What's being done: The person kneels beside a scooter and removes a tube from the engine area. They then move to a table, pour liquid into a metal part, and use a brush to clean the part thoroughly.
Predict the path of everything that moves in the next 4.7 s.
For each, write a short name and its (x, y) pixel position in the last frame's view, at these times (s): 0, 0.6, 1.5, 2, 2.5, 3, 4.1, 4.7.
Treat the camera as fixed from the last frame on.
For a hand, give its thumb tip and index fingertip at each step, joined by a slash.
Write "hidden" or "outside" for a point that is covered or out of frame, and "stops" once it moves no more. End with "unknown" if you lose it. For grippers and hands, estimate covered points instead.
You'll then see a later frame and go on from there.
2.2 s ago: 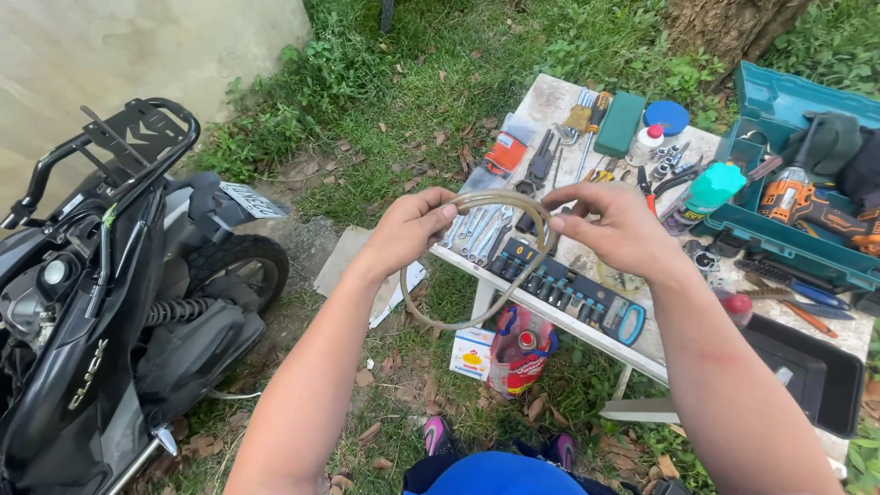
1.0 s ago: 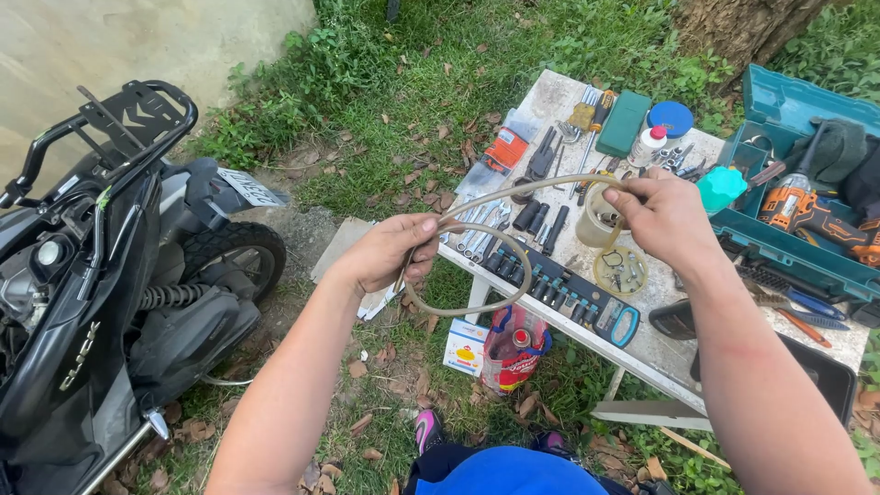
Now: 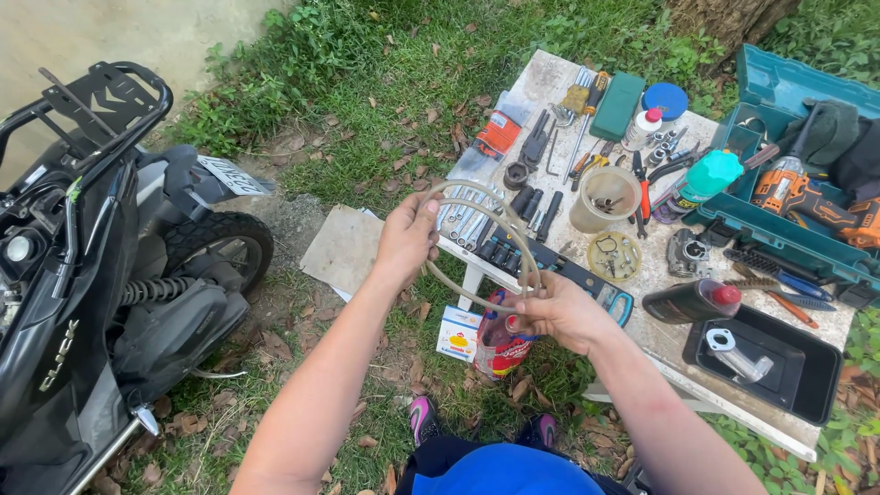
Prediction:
translucent coiled tube: (478, 242) (430, 253) (504, 235) (528, 234) (523, 251) (525, 248) (520, 283) (505, 291)
left hand: (433, 202)/(443, 198) (395, 229)/(409, 226) (472, 252)/(468, 236) (471, 242)/(478, 228) (479, 254)/(484, 239) (491, 251)/(494, 233) (505, 239)/(512, 270) (487, 239)/(496, 242)
right hand: (515, 309)/(518, 287) (695, 289)/(686, 280) (507, 277)/(503, 282) (566, 266)/(545, 265) (551, 279)/(533, 282) (506, 284)/(503, 301) (594, 190)/(595, 189) (532, 285)/(527, 287)

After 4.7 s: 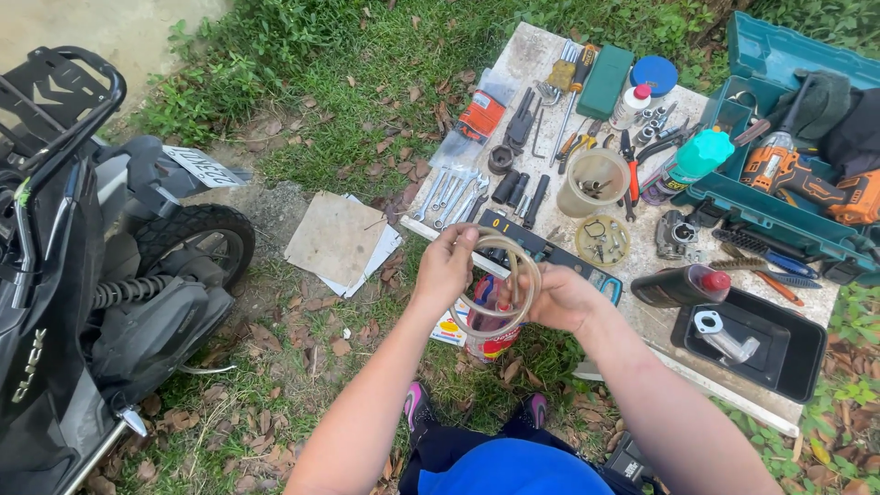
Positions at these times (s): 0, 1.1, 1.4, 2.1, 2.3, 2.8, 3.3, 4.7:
translucent coiled tube: (492, 283) (510, 272) (509, 255) (521, 56) (529, 58) stops
left hand: (471, 231)/(481, 233) (509, 238)/(506, 229) (495, 228)/(486, 215) (504, 39)/(500, 43) (512, 60)/(511, 60) (597, 314)/(608, 286) (594, 405)/(581, 395) (700, 335)/(632, 290)
right hand: (519, 277)/(515, 279) (537, 282)/(531, 277) (557, 263)/(553, 253) (515, 327)/(514, 327) (514, 326)/(512, 326) (554, 325)/(537, 313) (661, 444)/(628, 421) (790, 354)/(790, 324)

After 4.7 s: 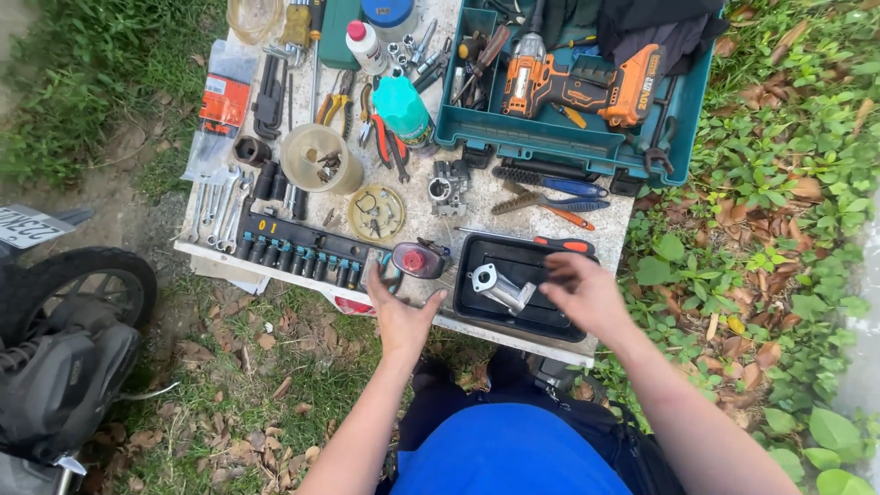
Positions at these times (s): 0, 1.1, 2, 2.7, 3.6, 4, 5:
dark bottle with red cap: (419, 260) (619, 296) (627, 327) (648, 344) (628, 340) stops
silver metal intake pipe: (502, 289) (510, 290) (551, 281) (540, 281) (534, 276) (517, 271) (517, 273)
left hand: (444, 295)/(372, 265) (494, 296)/(501, 285) (547, 307)/(541, 276) (533, 299)/(533, 270) (529, 297)/(524, 270) (530, 284)/(512, 267) (517, 273)/(506, 255)
right hand: (543, 290)/(545, 256) (603, 320)/(641, 282) (626, 356)/(627, 315) (626, 351)/(636, 328) (610, 349)/(618, 326) (600, 344)/(610, 321) (609, 355)/(619, 329)

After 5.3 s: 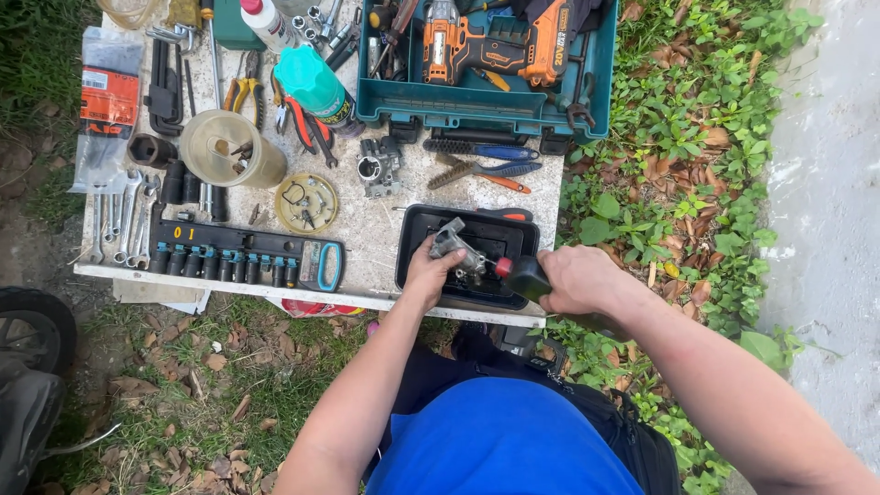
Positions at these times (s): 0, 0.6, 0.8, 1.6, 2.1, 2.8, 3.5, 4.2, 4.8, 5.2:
left hand: (466, 251)/(452, 237) (457, 267)/(464, 237) (455, 272)/(465, 241) (456, 269)/(458, 241) (448, 271)/(463, 251) (442, 272)/(454, 245) (443, 241)/(433, 255) (449, 241)/(444, 253) (454, 247)/(454, 261) (461, 247)/(460, 260)
right hand: (546, 305)/(553, 280) (545, 300)/(549, 272) (549, 301)/(553, 278) (549, 307)/(555, 281) (548, 314)/(552, 289) (541, 311)/(549, 287) (555, 320)/(563, 295) (554, 317)/(563, 293) (540, 311)/(548, 288) (543, 320)/(550, 297)

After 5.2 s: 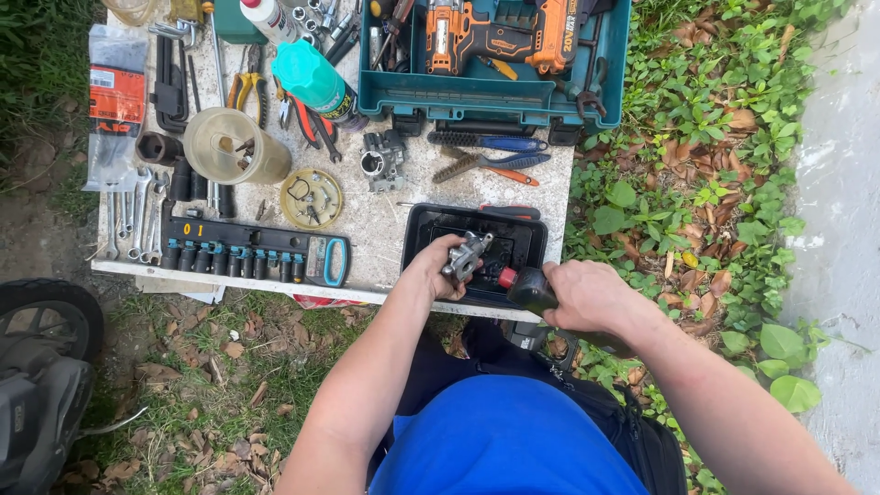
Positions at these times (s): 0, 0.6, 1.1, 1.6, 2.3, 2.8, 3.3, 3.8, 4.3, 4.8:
dark bottle with red cap: (561, 302) (553, 299) (559, 304) (558, 301) (567, 305) (560, 296) (569, 303) (565, 280) (445, 151) (440, 137)
silver metal intake pipe: (466, 256) (467, 242) (459, 246) (448, 247) (447, 248) (446, 251) (453, 247) (459, 249) (472, 253) (478, 255)
left hand: (468, 240)/(466, 254) (468, 249)/(466, 234) (461, 254)/(450, 229) (458, 259)/(440, 236) (456, 262)/(442, 243) (455, 256)/(439, 246) (463, 260)/(442, 237) (468, 255)/(447, 243) (477, 255)/(462, 249) (483, 260)/(469, 253)
right hand: (549, 317)/(557, 293) (545, 317)/(553, 291) (549, 319)/(560, 294) (552, 317)/(558, 293) (558, 321)/(568, 299) (554, 317)/(560, 289) (561, 320)/(572, 299) (569, 308)/(565, 272) (441, 176)/(453, 128) (441, 158)/(444, 112)

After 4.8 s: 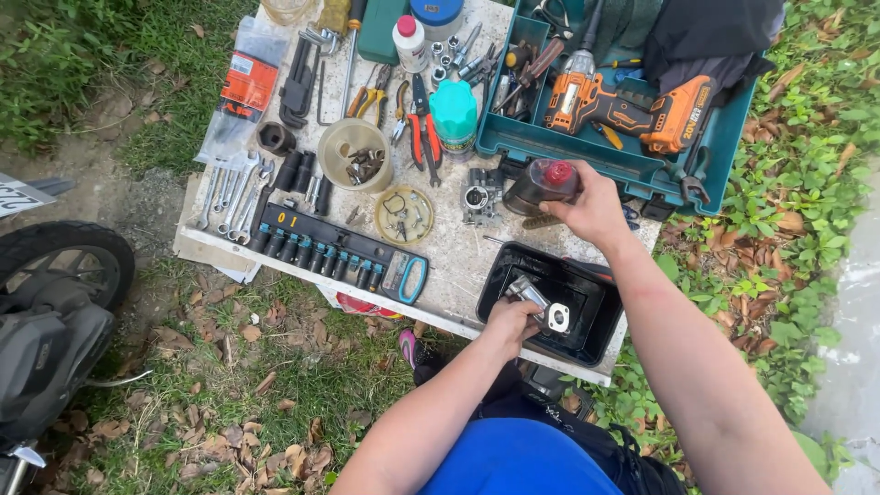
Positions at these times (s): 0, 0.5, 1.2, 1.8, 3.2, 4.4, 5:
dark bottle with red cap: (540, 187) (449, 179) (441, 187) stops
silver metal intake pipe: (539, 302) (543, 305) (535, 304) (523, 303) (515, 278) (524, 286) (520, 287)
orange-handled brush: (542, 221) (542, 221) (542, 221) (565, 234) (559, 333) (544, 332) (540, 329)
left hand: (546, 309)/(528, 297) (551, 311)/(533, 300) (543, 307)/(524, 298) (531, 300)/(519, 302) (526, 283)/(507, 272) (540, 286)/(527, 277) (539, 277)/(515, 279)
right hand: (543, 209)/(556, 168) (463, 192)/(439, 159) (463, 181)/(424, 162) (604, 254)/(607, 247) (587, 352)/(588, 341) (574, 346)/(566, 335) (570, 343)/(562, 328)

